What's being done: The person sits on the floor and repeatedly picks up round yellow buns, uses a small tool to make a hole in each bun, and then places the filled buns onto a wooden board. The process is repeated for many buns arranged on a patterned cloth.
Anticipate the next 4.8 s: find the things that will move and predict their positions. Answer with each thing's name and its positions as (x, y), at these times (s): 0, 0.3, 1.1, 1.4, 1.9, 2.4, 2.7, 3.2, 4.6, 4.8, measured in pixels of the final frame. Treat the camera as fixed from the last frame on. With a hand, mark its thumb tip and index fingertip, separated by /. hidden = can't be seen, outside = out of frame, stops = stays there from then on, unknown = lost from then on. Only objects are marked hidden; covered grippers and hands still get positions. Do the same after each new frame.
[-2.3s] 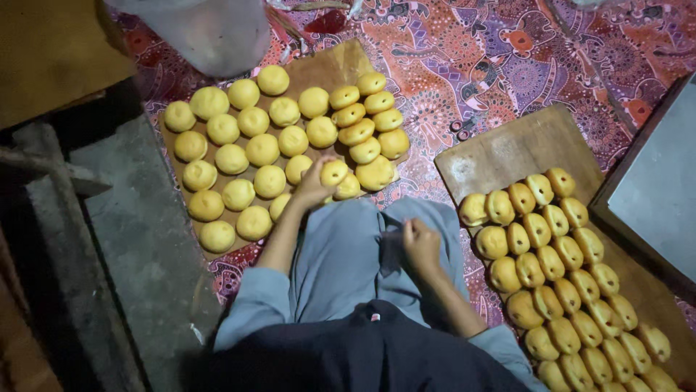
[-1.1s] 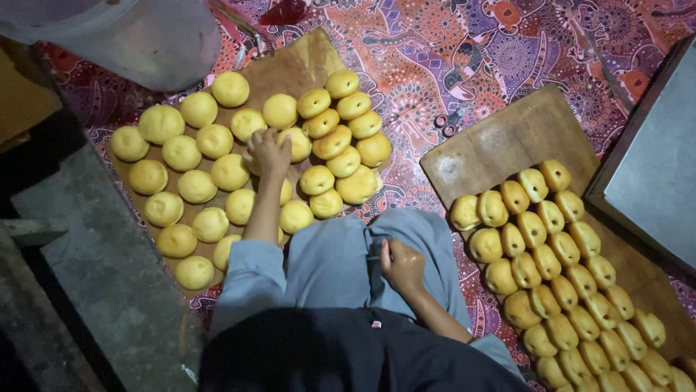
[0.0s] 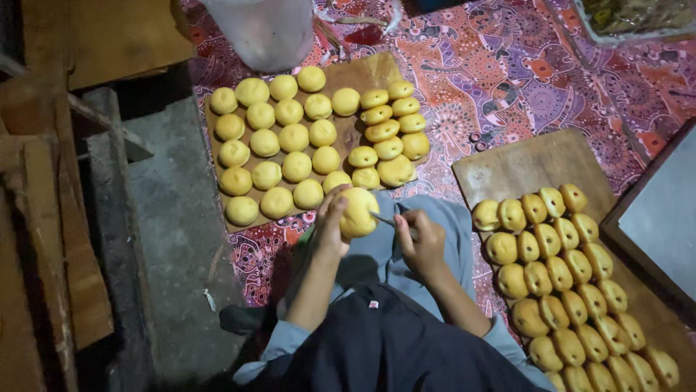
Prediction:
small thin metal tool: (384, 220) (406, 231) hidden hidden hidden hidden hidden (402, 210) (406, 239) hidden
round yellow bun: (357, 212) (379, 227) (383, 240) (386, 231) (384, 230) (355, 161) (352, 143) stops
round yellow bun: (346, 101) (346, 101) (346, 101) (346, 101) (346, 101) (346, 101) (346, 101) (338, 98) (373, 232) (386, 243)
left hand: (345, 201)/(350, 187) (377, 212)/(379, 202) (391, 221)/(394, 215) (388, 216)/(389, 210) (374, 208)/(383, 207) (356, 178)/(355, 147) (349, 152)/(355, 130) (337, 98)/(328, 84) (374, 220)/(377, 213) (388, 221)/(393, 220)
right hand: (398, 216)/(403, 220) (410, 219)/(410, 226) (396, 225)/(401, 236) (407, 210)/(408, 217) (399, 205)/(403, 217) (431, 195)/(434, 209) (411, 211)/(415, 220) (412, 204)/(415, 212) (418, 222)/(416, 232) (408, 228)/(408, 238)

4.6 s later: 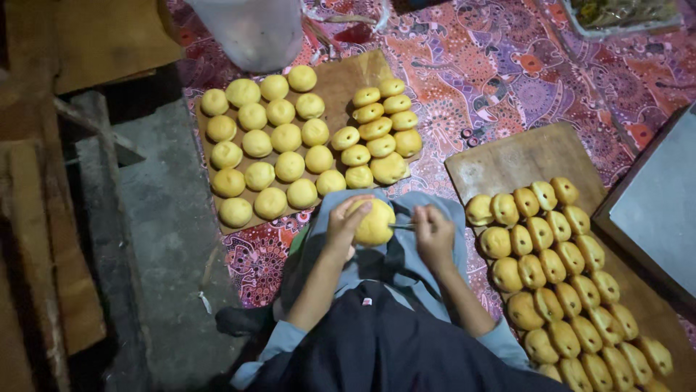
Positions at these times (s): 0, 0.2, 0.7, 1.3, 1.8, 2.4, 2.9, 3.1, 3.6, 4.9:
small thin metal tool: (403, 226) hidden hidden hidden hidden (414, 202) (408, 199) (406, 199) (413, 206) hidden
round yellow bun: (371, 221) (384, 232) (395, 239) (382, 232) (382, 207) (349, 115) stops
round yellow bun: (331, 184) (331, 184) (331, 184) (331, 184) (331, 184) (331, 184) (331, 184) (331, 184) (343, 183) (374, 223)
left hand: (371, 208)/(374, 202) (386, 209)/(391, 208) (388, 222)/(391, 218) (371, 211)/(378, 210) (392, 226)/(381, 186) (346, 117)/(354, 99) (349, 139)/(330, 129) (344, 142)/(326, 130) (350, 184)/(334, 171) (365, 205)/(370, 203)
right hand: (415, 209)/(413, 219) (405, 215)/(405, 225) (415, 221)/(415, 232) (395, 211)/(394, 219) (397, 181)/(399, 191) (431, 189)/(431, 198) (423, 189)/(425, 198) (420, 189)/(422, 198) (426, 193)/(429, 204) (388, 207)/(391, 215)

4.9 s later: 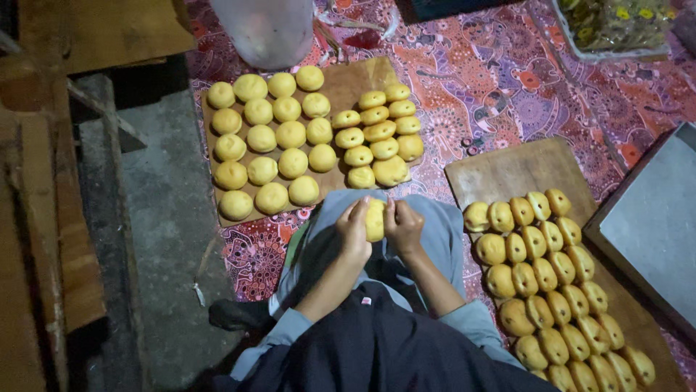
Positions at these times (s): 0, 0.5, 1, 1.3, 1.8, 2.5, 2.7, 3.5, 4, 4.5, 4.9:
small thin metal tool: hidden hidden hidden (393, 208) (400, 242) (398, 235) (399, 233) hidden hidden hidden hidden
round yellow bun: (372, 219) (370, 221) (370, 221) (342, 202) (337, 175) (333, 184) stops
round yellow bun: (322, 158) (322, 158) (322, 158) (322, 158) (322, 158) (326, 152) (331, 148) (369, 227) (374, 230) (373, 237) (372, 227)
left hand: (365, 200)/(370, 198) (366, 203)/(369, 200) (377, 210)/(368, 197) (350, 216)/(345, 186) (331, 184)/(345, 164) (332, 163)/(313, 145) (337, 155)/(320, 140) (373, 211)/(372, 206) (383, 213)/(383, 207) (380, 219)/(382, 214) (376, 213)/(374, 208)
right hand: (388, 202)/(390, 210) (387, 200)/(389, 210) (383, 199)/(385, 206) (406, 195)/(408, 199) (415, 230)/(417, 238) (412, 226)/(415, 236) (413, 222)/(414, 230) (383, 222)/(387, 229) (394, 214)/(394, 218) (390, 220)/(391, 233) (388, 206)/(390, 213)

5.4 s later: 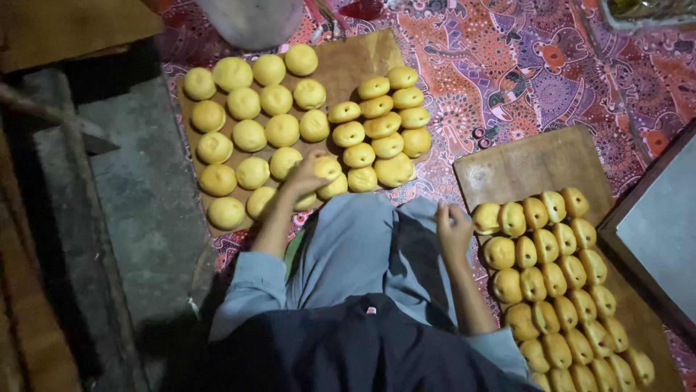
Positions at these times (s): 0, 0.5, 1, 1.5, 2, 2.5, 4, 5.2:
small thin metal tool: (428, 217) (411, 236) (409, 235) (385, 235) (412, 269) hidden (412, 229) (401, 223)
round yellow bun: (314, 125) (311, 124) (310, 140) (352, 224) (382, 255) (381, 256) (315, 152) (316, 144)
left hand: (329, 182)/(325, 158) (314, 136)/(307, 132) (317, 137)/(297, 127) (334, 213)/(345, 200) (385, 242)/(391, 235) (375, 242)/(377, 235) (314, 164)/(313, 145) (305, 94)/(293, 91)
right hand: (442, 205)/(440, 214) (425, 226)/(425, 231) (426, 226)/(425, 230) (403, 237)/(406, 237) (420, 252)/(414, 256) (403, 246)/(406, 256) (428, 216)/(427, 224) (412, 215)/(415, 226)

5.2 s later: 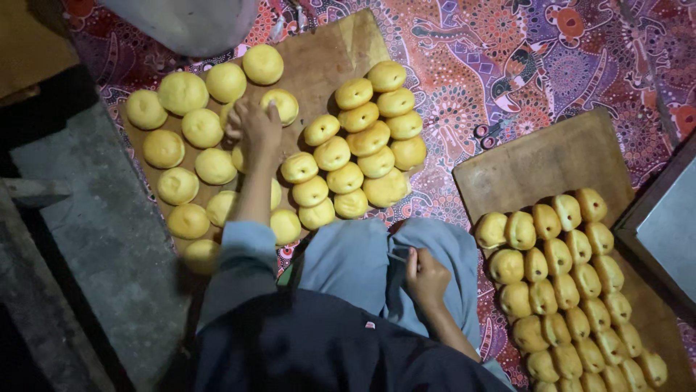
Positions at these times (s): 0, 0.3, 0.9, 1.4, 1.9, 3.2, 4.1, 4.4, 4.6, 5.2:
small thin metal tool: (399, 258) (398, 252) (376, 296) hidden hidden hidden (395, 257) (395, 253) (396, 252) (380, 270)
round yellow bun: (280, 107) (283, 101) (337, 283) (379, 347) (383, 333) (282, 146) stops
round yellow bun: (262, 64) (262, 64) (262, 64) (262, 64) (262, 64) (262, 64) (262, 64) (248, 60) (264, 63) (326, 252)
left hand: (276, 112)/(261, 108) (301, 113)/(267, 92) (313, 265)/(323, 247) (383, 338)/(381, 309) (385, 327)/(378, 301) (279, 159)/(273, 137) (308, 101)/(295, 90) (255, 65)/(222, 51) (276, 76)/(250, 58) (304, 248)/(311, 225)
right hand: (411, 249)/(415, 259) (411, 245)/(414, 257) (402, 293)/(401, 294) (409, 338)/(408, 341) (415, 316)/(413, 322) (408, 250)/(411, 258) (411, 247)/(414, 257) (411, 245)/(413, 256) (411, 242)/(414, 253) (407, 267)/(402, 268)

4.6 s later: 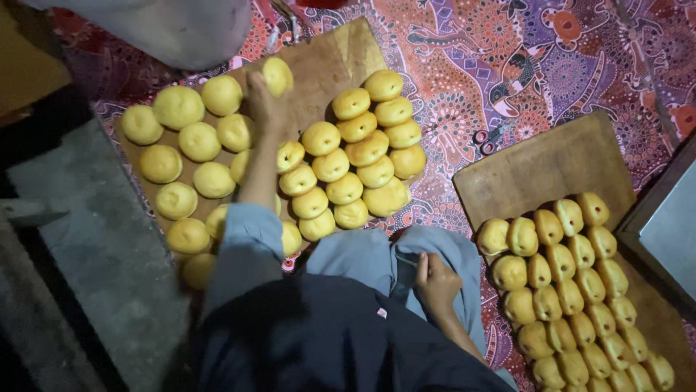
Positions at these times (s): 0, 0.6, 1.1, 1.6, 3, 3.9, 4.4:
small thin metal tool: (408, 261) (396, 280) hidden hidden hidden (421, 281) (419, 285)
round yellow bun: (275, 77) (340, 263) (380, 359) (386, 371) (373, 309) (324, 137) (324, 137)
wooden board with buns: (268, 156) (268, 156) (268, 156) (268, 156) (268, 156) (268, 156) (280, 172)
left hand: (288, 90)/(262, 73) (320, 260)/(326, 237) (385, 356)/(385, 327) (396, 364)/(395, 340) (379, 329)/(370, 281) (303, 134)/(302, 104) (164, 252)/(144, 261)
right hand: (423, 252)/(426, 262) (423, 277)/(417, 278) (412, 369)/(410, 370) (409, 368)/(408, 367) (400, 310)/(403, 309) (435, 276)/(436, 284) (436, 277)/(437, 281)

